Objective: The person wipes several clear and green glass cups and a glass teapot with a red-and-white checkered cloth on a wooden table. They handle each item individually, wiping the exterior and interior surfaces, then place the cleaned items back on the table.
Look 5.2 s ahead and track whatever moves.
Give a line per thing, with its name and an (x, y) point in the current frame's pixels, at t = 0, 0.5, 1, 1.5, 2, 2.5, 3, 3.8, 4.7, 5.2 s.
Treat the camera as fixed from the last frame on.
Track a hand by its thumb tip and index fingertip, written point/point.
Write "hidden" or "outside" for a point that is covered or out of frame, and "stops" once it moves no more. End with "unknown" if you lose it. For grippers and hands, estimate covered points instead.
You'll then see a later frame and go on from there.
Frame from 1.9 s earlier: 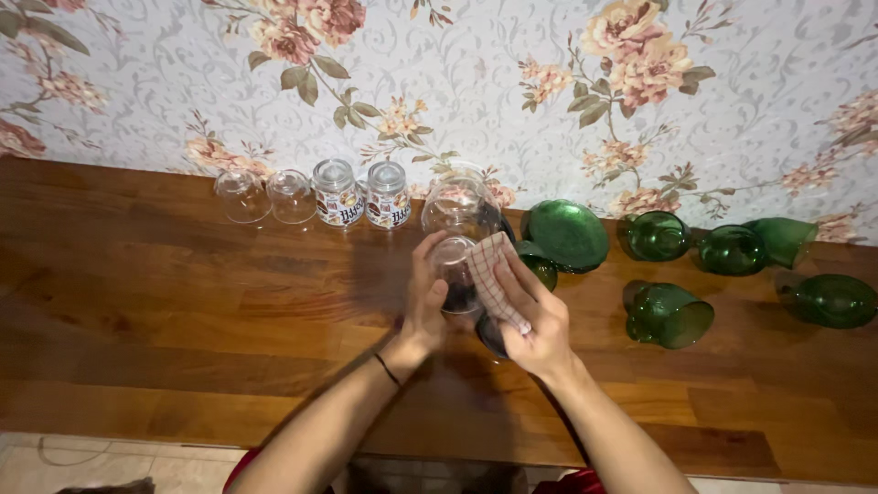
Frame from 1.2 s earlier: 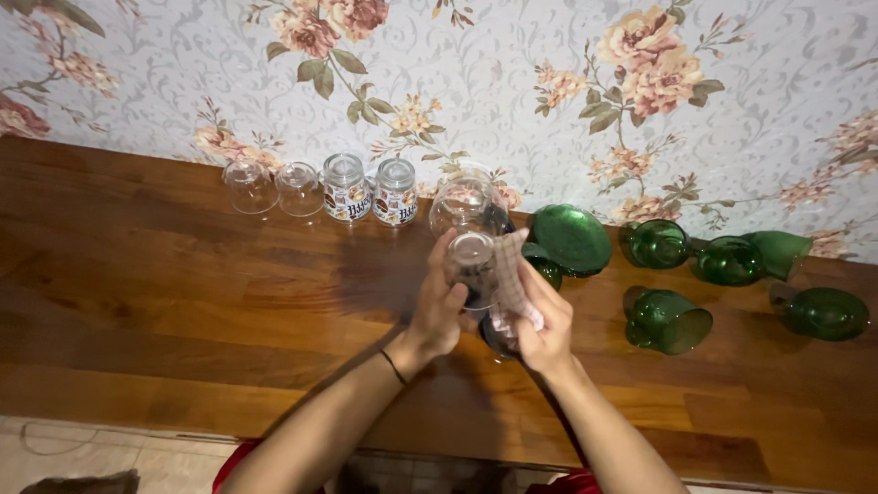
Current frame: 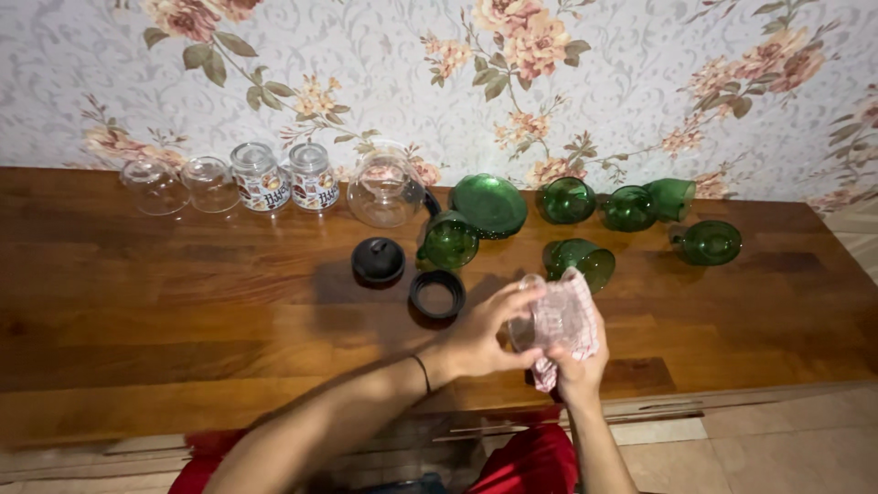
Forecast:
clear glass cup with handle: (543, 316) (560, 323) (602, 347) (615, 354) (600, 337) (487, 262) (400, 225) (410, 234) (404, 230) (411, 236)
red-and-white checkered cloth: (571, 324) (589, 339) (628, 369) (634, 377) (624, 367) (528, 285) (429, 220) (449, 230) (422, 245) (454, 221)
left hand: (540, 363)/(545, 291) (549, 360)/(556, 306) (583, 379)/(603, 329) (602, 383)/(617, 337) (597, 370)/(608, 323) (487, 283)/(480, 243) (416, 245)/(381, 200) (424, 256)/(401, 215) (414, 254)/(390, 208) (424, 255)/(403, 218)
right hand: (552, 346)/(576, 289) (582, 349)/(599, 316) (627, 389)/(641, 345) (635, 408)/(650, 359) (621, 398)/(640, 350) (540, 311)/(538, 268) (435, 253)/(427, 221) (459, 245)/(452, 213) (441, 270)/(425, 234) (459, 240)/(465, 208)

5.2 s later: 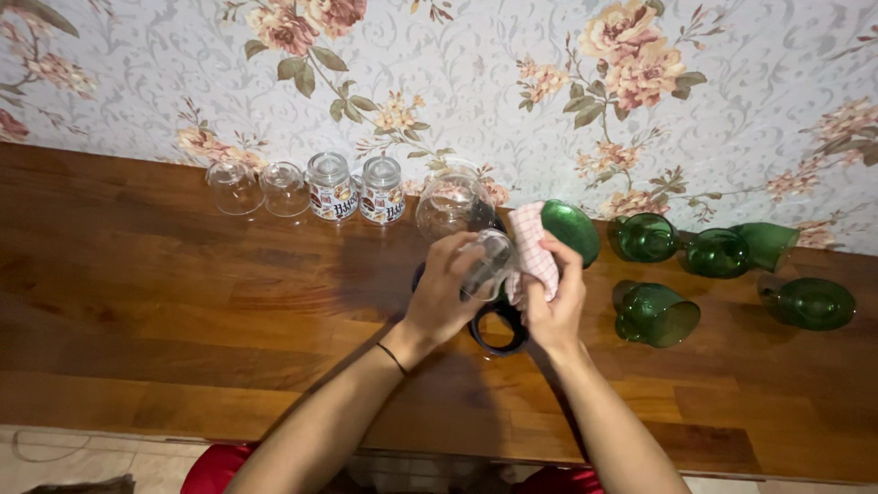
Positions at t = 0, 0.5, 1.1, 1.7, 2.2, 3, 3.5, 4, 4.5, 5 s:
clear glass cup with handle: (486, 266) (483, 266) (481, 268) (482, 274) (465, 264) (479, 282) (475, 272) (472, 262) (455, 267) (474, 291)
red-and-white checkered cloth: (531, 252) (521, 274) (522, 265) (522, 273) (551, 258) (524, 300) (532, 295) (508, 273) (482, 272) (484, 307)
left hand: (495, 287)/(481, 248) (499, 283)/(490, 247) (493, 284)/(494, 249) (501, 293)/(474, 246) (489, 285)/(440, 230) (511, 310)/(479, 247) (502, 293)/(472, 238) (489, 297)/(464, 229) (440, 249)/(447, 235) (467, 272)/(470, 260)
right hand: (534, 274)/(545, 240) (533, 305)/(531, 264) (535, 296)/(530, 253) (537, 306)/(531, 261) (547, 280)/(575, 241) (532, 298)/(497, 253) (542, 294)/(510, 260) (520, 305)/(516, 263) (489, 315)/(482, 278) (491, 329)/(473, 304)

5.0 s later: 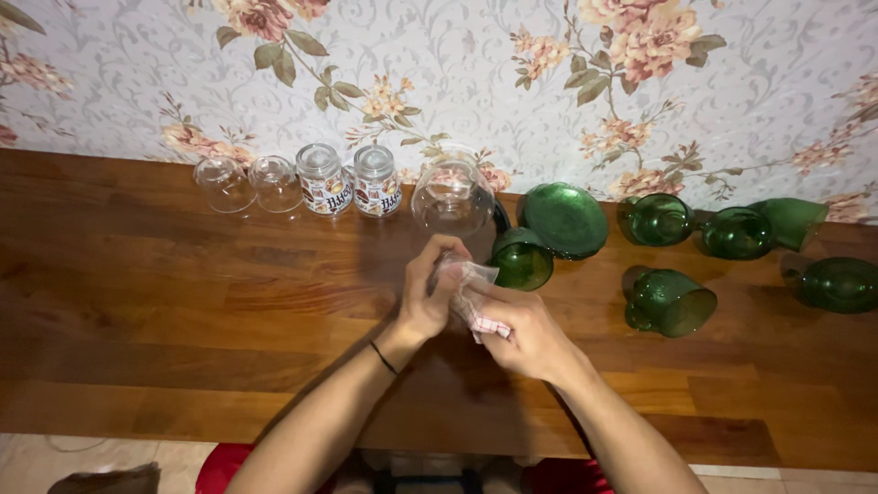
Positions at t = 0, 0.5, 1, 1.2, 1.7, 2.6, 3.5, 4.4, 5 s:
clear glass cup with handle: (466, 285) (440, 265) (468, 285) (471, 297) (446, 260) (465, 248) (459, 260) (453, 256) (447, 260)
red-and-white checkered cloth: (476, 302) (522, 286) (470, 295) (484, 316) (508, 262) (512, 263) (504, 275) (515, 267) (490, 285)
left hand: (457, 266)/(461, 254) (413, 243)/(428, 231) (455, 271)/(460, 255) (460, 292)/(464, 265) (410, 250)/(427, 230) (456, 259)/(460, 217) (467, 273)/(460, 230) (469, 266)/(442, 217) (484, 276)/(429, 222)
right hand: (485, 325)/(464, 300) (563, 307)/(519, 267) (494, 324)/(466, 305) (496, 335)/(469, 310) (534, 293)/(511, 245) (517, 288)/(519, 235) (500, 284)/(517, 247) (501, 271)/(510, 222) (487, 299)/(481, 262)

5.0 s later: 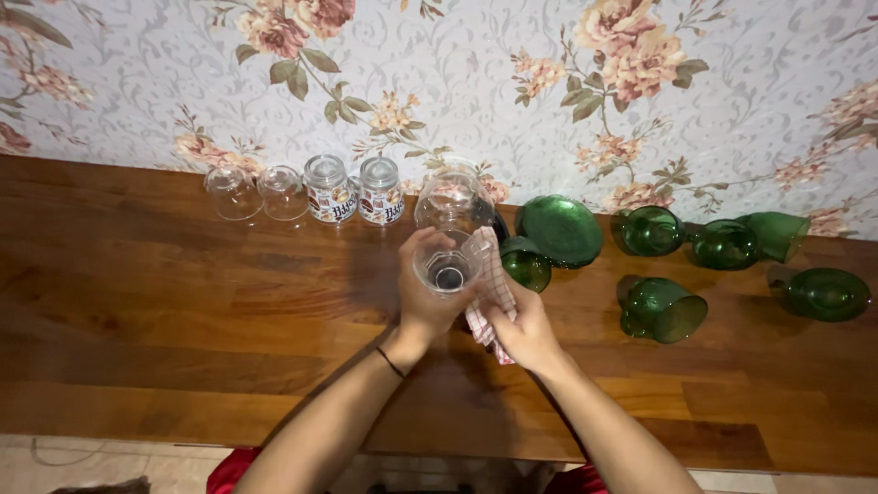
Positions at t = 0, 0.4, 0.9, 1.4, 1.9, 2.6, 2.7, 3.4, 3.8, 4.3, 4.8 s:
clear glass cup with handle: (447, 266) (447, 269) (441, 263) (446, 269) (440, 260) (470, 285) (471, 282) (471, 281) (468, 271) stops
red-and-white checkered cloth: (488, 291) (488, 287) (490, 286) (492, 286) (484, 276) (511, 253) (513, 251) stops
left hand: (483, 282)/(430, 230) (485, 292)/(431, 232) (475, 281)/(426, 226) (470, 296)/(429, 228) (475, 279)/(427, 220) (501, 308)/(458, 255) (499, 308)/(458, 251) (500, 310)/(454, 244) (496, 299)/(449, 235) (500, 302)/(457, 238) (498, 295)/(453, 234)
right hand: (486, 304)/(480, 269) (490, 308)/(481, 275) (494, 309)/(496, 254) (496, 308)/(484, 244) (487, 312)/(484, 255) (513, 290)/(511, 252) (512, 288)/(509, 253) (520, 282)/(507, 250) (524, 293)/(493, 253) (527, 292)/(498, 252) (519, 292)/(518, 252)

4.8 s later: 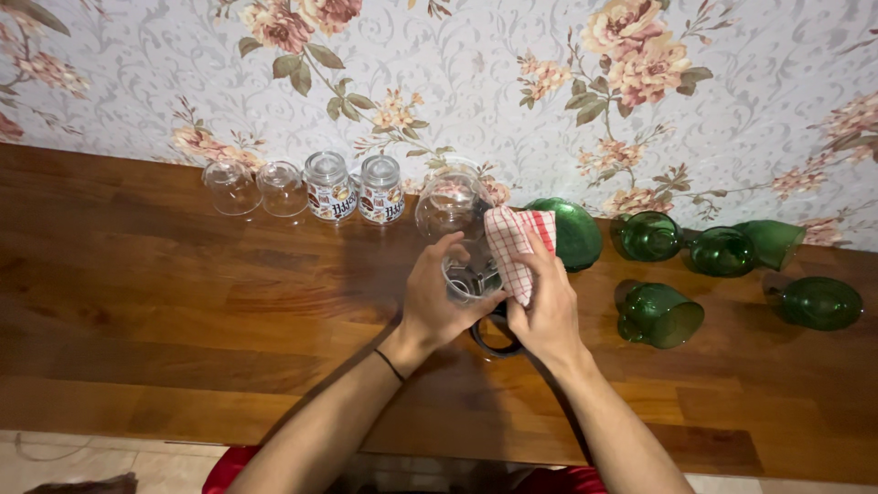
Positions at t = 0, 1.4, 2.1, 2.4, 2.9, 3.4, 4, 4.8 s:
clear glass cup with handle: (472, 272) (448, 256) (463, 278) (467, 268) (472, 276) (445, 258) stops
red-and-white checkered cloth: (517, 247) (501, 279) (510, 283) (518, 279) (521, 279) (497, 275) (485, 279) (489, 276)
left hand: (500, 296)/(457, 234) (478, 277)/(430, 221) (500, 300)/(458, 245) (495, 296)/(446, 231) (501, 304)/(460, 242) (469, 270)/(422, 225) (450, 263)/(408, 221) (455, 266)/(414, 219)
right hand: (520, 294)/(521, 254) (498, 297)/(499, 249) (507, 301)/(495, 258) (512, 299)/(504, 257) (518, 303)/(510, 254) (501, 307)/(505, 248) (488, 317)/(486, 266) (499, 313)/(493, 268)

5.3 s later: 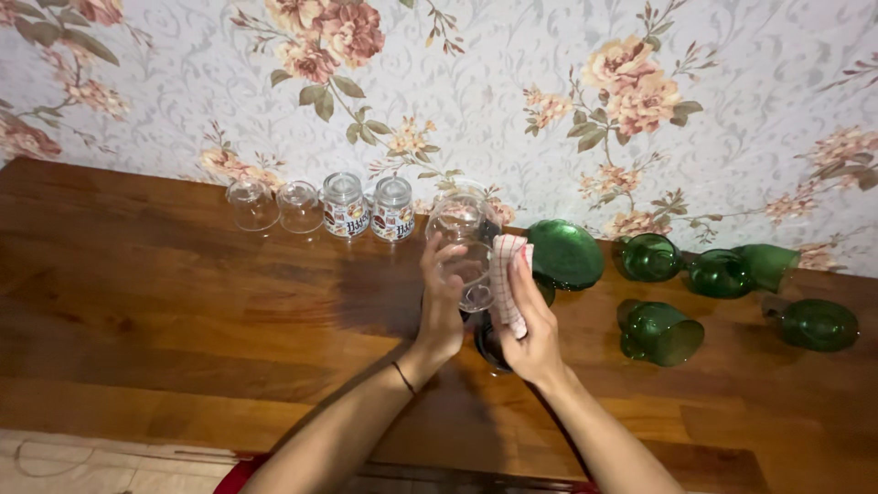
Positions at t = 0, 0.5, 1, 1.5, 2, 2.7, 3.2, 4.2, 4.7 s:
clear glass cup with handle: (469, 277) (461, 277) (460, 285) (487, 314) (479, 309) (448, 258) (412, 260) (395, 268) (395, 268)
red-and-white checkered cloth: (509, 281) (509, 288) (556, 288) (543, 290) (518, 285) (574, 267) (571, 263) (560, 284) (512, 288)
left hand: (456, 277)/(441, 234) (449, 272)/(434, 236) (439, 279)/(474, 250) (461, 304)/(515, 287) (441, 291)/(498, 281) (460, 260)/(435, 214) (436, 264)/(399, 226) (472, 280)/(450, 224) (505, 315)/(492, 270)
right hand: (506, 316)/(514, 264) (503, 307)/(530, 271) (580, 286)/(576, 284) (539, 285)/(551, 273) (527, 323)/(526, 252) (589, 278)/(604, 232) (581, 273)/(611, 228) (571, 272)/(572, 250) (529, 291)/(544, 259)

